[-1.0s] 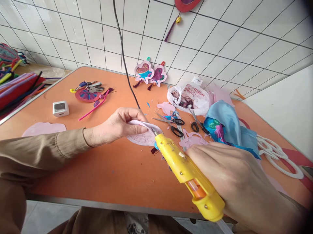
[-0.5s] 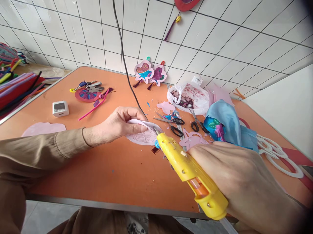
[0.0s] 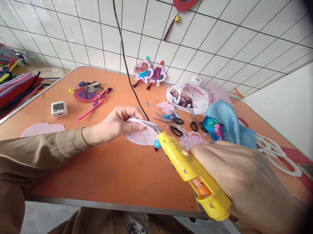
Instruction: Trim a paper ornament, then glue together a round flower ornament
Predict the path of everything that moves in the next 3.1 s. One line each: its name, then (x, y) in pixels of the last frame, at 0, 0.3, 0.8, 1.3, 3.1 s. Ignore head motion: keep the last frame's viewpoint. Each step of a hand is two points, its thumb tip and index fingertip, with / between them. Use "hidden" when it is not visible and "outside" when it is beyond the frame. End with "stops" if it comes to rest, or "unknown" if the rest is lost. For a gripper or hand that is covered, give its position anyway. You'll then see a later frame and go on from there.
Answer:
round pink flower ornament with bell and tassel: (143, 133) (143, 135) (143, 135) (143, 135) (150, 148)
left hand: (150, 130)/(143, 128) (151, 131)/(144, 129) (152, 133)/(145, 130) (151, 133)/(144, 130) (159, 141)/(151, 137)
right hand: (194, 157)/(209, 181) (189, 160)/(198, 175) (192, 156)/(197, 175) (197, 154)/(203, 176) unknown

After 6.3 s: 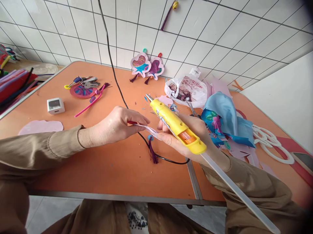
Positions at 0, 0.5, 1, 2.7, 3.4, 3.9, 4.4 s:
yellow hot glue gun: (175, 125) (171, 125) (167, 126) (200, 146) hidden hidden (194, 156)
round pink flower ornament with bell and tassel: (146, 129) (145, 131) (144, 135) (145, 128) (142, 126) (147, 123) (148, 122)
left hand: (146, 128)/(151, 128) (145, 130)/(151, 132) (144, 134)/(151, 138) (143, 120)/(144, 126) (151, 115)/(147, 127) (147, 126)/(153, 123) (148, 120)/(150, 120)
right hand: (156, 135)/(166, 133) (156, 135)/(164, 135) (155, 134)/(159, 134) (178, 149)/(191, 150) unknown

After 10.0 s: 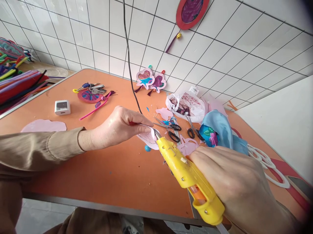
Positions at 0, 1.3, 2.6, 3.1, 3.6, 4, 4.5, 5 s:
yellow hot glue gun: (186, 175) hidden (167, 115) (178, 109) (180, 111) (181, 115) (182, 120) (181, 124)
round pink flower ornament with bell and tassel: (149, 136) (149, 136) (146, 142) (148, 132) (145, 131) (149, 131) (146, 130) (146, 129)
left hand: (152, 131)/(157, 132) (151, 127)/(150, 130) (150, 131)/(148, 134) (146, 124)/(144, 125) (144, 127)/(139, 126) (147, 131)/(140, 131) (149, 128)/(145, 129) (150, 126)/(148, 127)

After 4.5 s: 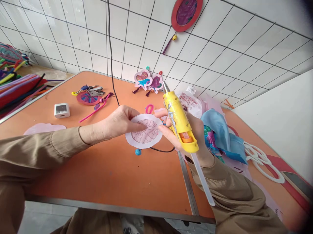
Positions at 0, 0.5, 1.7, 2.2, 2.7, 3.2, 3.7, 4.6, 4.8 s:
yellow hot glue gun: (179, 121) (178, 124) (123, 86) (121, 86) stops
round pink flower ornament with bell and tassel: (144, 131) (144, 130) outside (72, 11) (132, 102) (140, 135) (145, 138) (142, 147) (143, 147)
left hand: (148, 129)/(143, 130) (148, 127)/(147, 128) outside outside (129, 85)/(130, 91) (136, 110)/(133, 122) (150, 129)/(143, 134) (146, 138)/(137, 141) (144, 133)/(137, 140)
right hand: (158, 128)/(167, 126) (157, 129)/(167, 131) (122, 92)/(124, 88) (116, 86)/(118, 82) unknown

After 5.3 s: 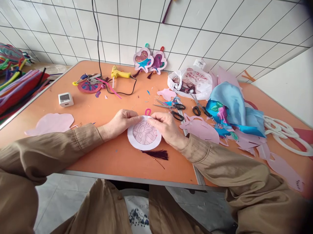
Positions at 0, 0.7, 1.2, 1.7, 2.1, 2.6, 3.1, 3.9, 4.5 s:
round pink flower ornament with bell and tassel: (145, 133) (144, 128) (144, 130) (145, 129) (144, 131) (144, 132) (144, 129) (149, 117) (149, 125)
left hand: (146, 117)/(132, 125) (147, 123)/(136, 125) (146, 125)/(135, 127) (147, 124)/(136, 126) (146, 124)/(136, 127) (147, 125)/(135, 127) (148, 123)/(138, 125) (148, 119)/(141, 126) (147, 118)/(139, 129)
right hand: (146, 118)/(153, 126) (154, 113)/(156, 110) (150, 114)/(152, 118) (159, 107)/(159, 117) (146, 114)/(146, 119) (151, 107)/(152, 112) (149, 112)/(150, 113) (153, 106)/(154, 103) (148, 114)/(148, 110)

